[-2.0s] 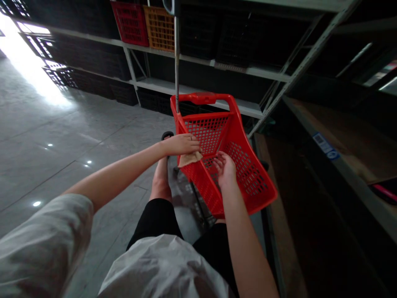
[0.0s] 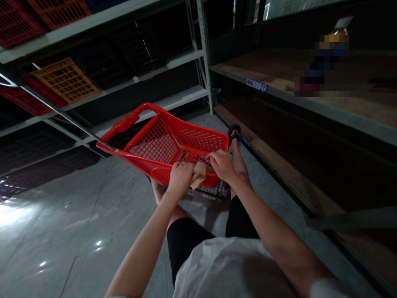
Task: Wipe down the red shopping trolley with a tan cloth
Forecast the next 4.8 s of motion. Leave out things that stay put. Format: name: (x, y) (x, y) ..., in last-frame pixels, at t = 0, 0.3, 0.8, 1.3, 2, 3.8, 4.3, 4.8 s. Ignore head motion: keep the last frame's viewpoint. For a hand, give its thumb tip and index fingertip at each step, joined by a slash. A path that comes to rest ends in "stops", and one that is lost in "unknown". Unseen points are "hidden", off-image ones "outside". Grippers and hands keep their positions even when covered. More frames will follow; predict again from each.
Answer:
red shopping trolley: (171, 149) (171, 150) (174, 150) (174, 151) (176, 153) (178, 151) (177, 148) (181, 146)
tan cloth: (198, 173) (210, 182) (205, 184) (220, 173) (222, 176) (237, 158) (240, 160) (243, 162)
left hand: (198, 173)/(193, 171) (216, 182)/(213, 170) (193, 171)/(189, 178) (197, 167)/(193, 174) (195, 170)/(192, 177) (218, 173)/(213, 181) (224, 163)/(220, 169) (192, 157)/(188, 156)
right hand: (210, 157)/(206, 161) (212, 167)/(210, 153) (210, 185)/(205, 179) (228, 172)/(222, 165) (224, 176)/(219, 171) (231, 164)/(233, 162) unknown

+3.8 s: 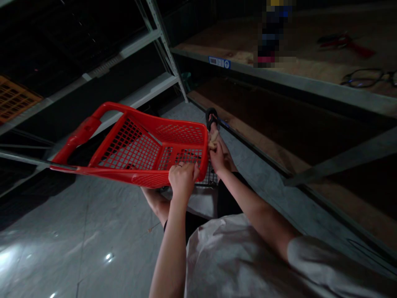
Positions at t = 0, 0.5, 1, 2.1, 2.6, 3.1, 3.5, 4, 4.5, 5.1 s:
tan cloth: (213, 142) (216, 144) (219, 145) (199, 138) (194, 143) (195, 169) (195, 155) (186, 143) (185, 162) (182, 184)
left hand: (196, 164)/(193, 172) (200, 152)/(199, 158) (166, 154)/(163, 153) (173, 155)/(167, 157) (178, 154)/(172, 156) (169, 161)/(170, 153) (136, 167)/(134, 173) (143, 170)/(143, 177) (144, 170)/(144, 176) (148, 164)/(148, 170)

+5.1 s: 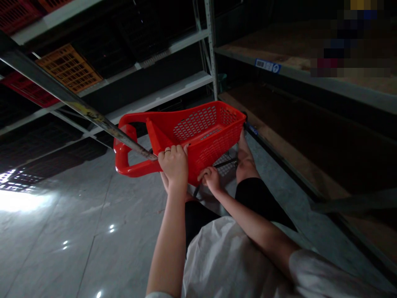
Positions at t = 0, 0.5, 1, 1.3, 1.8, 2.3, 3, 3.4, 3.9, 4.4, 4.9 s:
red shopping trolley: (188, 141) (186, 136) (186, 135) (185, 136) (185, 130) (174, 130) (175, 123) (177, 130) (185, 131) (181, 135) (181, 137)
tan cloth: (205, 175) (196, 166) (182, 152) (198, 179) (179, 148) (198, 137) (168, 71) (219, 110) (229, 108) (228, 117) (226, 107)
left hand: (187, 145)/(183, 151) (194, 151)/(195, 145) (160, 150)/(146, 141) (158, 148)/(147, 149) (166, 143)/(152, 149) (179, 137)/(174, 135) (185, 124)/(189, 134) (209, 119)/(213, 124) (166, 128)/(168, 128) (159, 137)/(162, 149) (158, 137)/(163, 148)

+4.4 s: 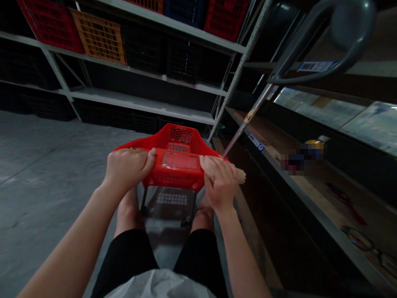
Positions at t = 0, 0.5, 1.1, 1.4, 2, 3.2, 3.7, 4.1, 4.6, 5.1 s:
tan cloth: (223, 170) (225, 160) (199, 171) (225, 162) (204, 163) (213, 159) (226, 150) (212, 166) (223, 161) (215, 163)
left hand: (154, 151)/(146, 162) (154, 151)/(148, 161) (161, 163)/(155, 176) (163, 163)/(158, 175) (169, 165)/(174, 155) (190, 172)/(187, 180) (202, 171)/(201, 178) (167, 157)/(173, 163) (182, 156)/(183, 160) (185, 158)/(185, 161)
right hand: (207, 171)/(205, 158) (227, 167)/(218, 164) (192, 185)/(189, 166) (234, 167)/(220, 164) (187, 166)/(175, 159) (221, 173)/(215, 159) (234, 162)/(222, 151) (223, 178)/(209, 163) (232, 164)/(222, 156) (189, 165)/(188, 155)

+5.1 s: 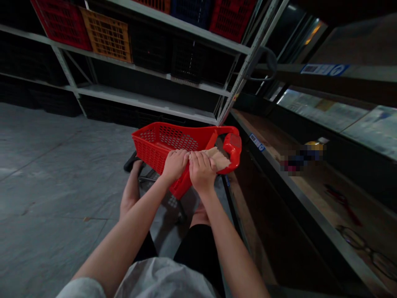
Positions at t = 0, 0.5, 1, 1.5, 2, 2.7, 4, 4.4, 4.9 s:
red shopping trolley: (181, 151) (188, 153) (184, 157) (186, 156) (186, 157) (187, 156) (188, 155) (190, 151) (191, 152)
tan cloth: (215, 160) (238, 158) (211, 163) (229, 155) (212, 173) (194, 194) (185, 189) (193, 166) (192, 158)
left hand: (186, 154)/(186, 157) (177, 153)/(174, 156) (176, 161)/(171, 161) stops
right hand: (191, 160)/(190, 152) (214, 157)/(213, 153) (189, 166)/(189, 155) (235, 164)/(233, 155) unknown

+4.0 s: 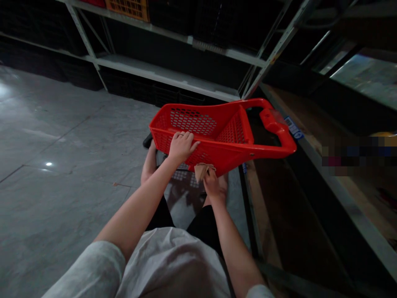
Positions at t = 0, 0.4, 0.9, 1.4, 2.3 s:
red shopping trolley: (210, 137) (213, 132) (214, 133) (216, 135) (219, 125)
tan cloth: (203, 171) (217, 149) (214, 140) (194, 166) (207, 153)
left hand: (199, 142)/(193, 140) (198, 141)/(193, 140) (197, 142)/(192, 140) (199, 141)/(193, 140) (205, 133)/(197, 132)
right hand: (207, 173)/(201, 173) (228, 156)/(223, 147) (207, 154)/(203, 149) (201, 168)/(197, 165) (203, 155)/(200, 155)

